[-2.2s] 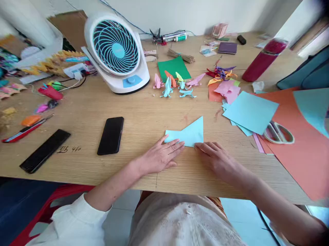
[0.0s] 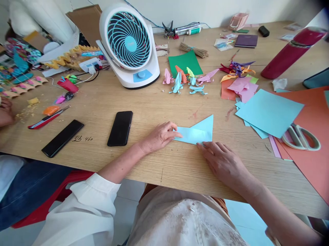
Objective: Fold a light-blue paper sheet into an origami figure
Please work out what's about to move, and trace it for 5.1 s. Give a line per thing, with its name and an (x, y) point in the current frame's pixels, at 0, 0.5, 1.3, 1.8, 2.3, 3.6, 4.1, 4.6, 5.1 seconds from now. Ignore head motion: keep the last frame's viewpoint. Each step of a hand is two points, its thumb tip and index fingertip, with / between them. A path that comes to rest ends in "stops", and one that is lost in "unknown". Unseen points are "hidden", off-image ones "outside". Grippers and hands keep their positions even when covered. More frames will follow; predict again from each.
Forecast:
folded light-blue paper: (197, 133) (197, 133) (196, 133) (197, 133) (197, 134) (199, 125) (206, 130) (204, 167) (198, 184)
left hand: (174, 136)/(181, 138) (168, 143)/(183, 142) (173, 148)/(182, 143) (175, 148)/(187, 141) (171, 148)/(179, 140) (180, 135)/(183, 133) (192, 135)/(192, 118) (192, 136)/(182, 145) (201, 151)/(199, 150)
right hand: (209, 157)/(199, 146) (209, 156)/(198, 145) (205, 155)/(198, 150) (199, 154)/(192, 146) (213, 157)/(209, 148) (207, 139)/(204, 141) (229, 127)/(219, 127) (224, 166)/(219, 173) (211, 169)/(212, 182)

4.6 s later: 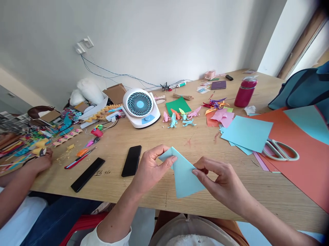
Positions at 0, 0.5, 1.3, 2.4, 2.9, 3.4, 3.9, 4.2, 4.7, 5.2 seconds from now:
folded light-blue paper: (184, 175) (182, 187) (184, 191) (186, 194) (185, 194) (184, 196) (182, 195) (181, 195) (178, 189) (174, 179)
left hand: (174, 156)/(170, 162) (177, 162)/(179, 163) (169, 165)/(178, 161) (176, 171)/(179, 171) (173, 169)/(176, 173) (177, 170)/(177, 174) (176, 169)/(177, 172) (176, 169)/(177, 173) (168, 161)/(169, 168) (166, 155)/(164, 160)
right hand: (195, 172)/(195, 179) (192, 177)/(196, 189) (185, 175)/(186, 184) (186, 177)/(186, 185) (185, 177)/(183, 182) (181, 173)/(180, 178) (182, 172)/(179, 176) (181, 172)/(180, 178) (184, 173)/(183, 178) (188, 173)/(187, 179)

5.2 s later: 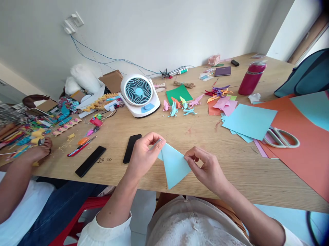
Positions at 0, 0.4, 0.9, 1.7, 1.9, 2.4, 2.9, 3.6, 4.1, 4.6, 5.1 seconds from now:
folded light-blue paper: (174, 164) (171, 159) (176, 161) (177, 162) (177, 164) (177, 163) (179, 150) (180, 152) (175, 154) (180, 162) (191, 157)
left hand: (166, 141)/(164, 146) (161, 135)/(159, 140) (162, 135)/(160, 140) (168, 142)/(165, 145) (165, 139)/(166, 144) (167, 133)/(165, 141) (182, 151)/(181, 150) (176, 144)/(176, 146) (184, 143)/(179, 152) (195, 154)/(188, 161) (176, 152)/(179, 148)
right hand: (188, 158)/(187, 164) (192, 162)/(192, 167) (191, 163)/(191, 165) (197, 163)/(197, 171) (198, 164)/(197, 171) (197, 162)/(196, 170) (199, 159)/(196, 163) (195, 165)/(196, 171) (182, 178)/(174, 169) (194, 151)/(202, 129) (208, 143)/(208, 148)

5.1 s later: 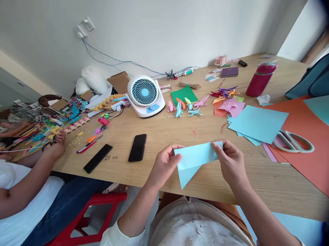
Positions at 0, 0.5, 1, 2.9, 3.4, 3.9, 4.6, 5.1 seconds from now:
folded light-blue paper: (195, 159) (192, 161) (189, 161) (177, 127) (178, 127) (165, 122) (168, 124) (171, 124)
white-handled scissors: (289, 141) (289, 141) (289, 141) (311, 139) (263, 136) (194, 138) stops
left hand: (181, 153)/(184, 149) (181, 152)/(183, 157) (176, 150)/(180, 152) (187, 133)/(189, 134) (188, 132)/(190, 132) (173, 123)/(172, 123) (173, 125)/(173, 124) (176, 126)/(177, 125)
right hand: (213, 145)/(213, 150) (212, 151)/(213, 155) (213, 152)/(210, 157) (304, 139)/outside (247, 139)/(252, 140) (192, 134)/(190, 142) (192, 137)/(193, 149) (194, 135)/(192, 148)

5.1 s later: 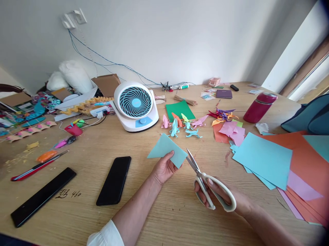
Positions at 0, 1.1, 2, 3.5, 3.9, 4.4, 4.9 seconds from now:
folded light-blue paper: (167, 148) (164, 147) (164, 147) (171, 151) (170, 150) (174, 153) (174, 153)
left hand: (174, 151)/(174, 150) (178, 155)/(176, 154) (178, 155)/(176, 154) (186, 164)/(184, 159) (186, 163)/(185, 159) (191, 168)/(188, 163) (191, 168)/(189, 163)

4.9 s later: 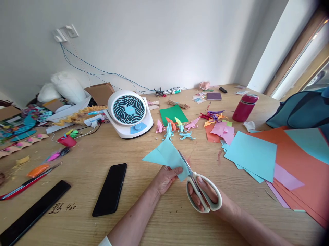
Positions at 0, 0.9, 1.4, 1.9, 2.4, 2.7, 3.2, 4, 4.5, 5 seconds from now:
folded light-blue paper: (168, 156) (169, 157) (168, 157) (171, 158) (170, 158) (170, 157) (173, 159) stops
left hand: (184, 169)/(183, 165) (172, 156)/(171, 152) (171, 156)/(170, 154) (174, 158)/(174, 156) (174, 158)/(173, 156) (174, 159)/(173, 156) (177, 161)/(178, 159) (176, 161)/(177, 160) (177, 162)/(176, 157) (178, 162)/(178, 160)

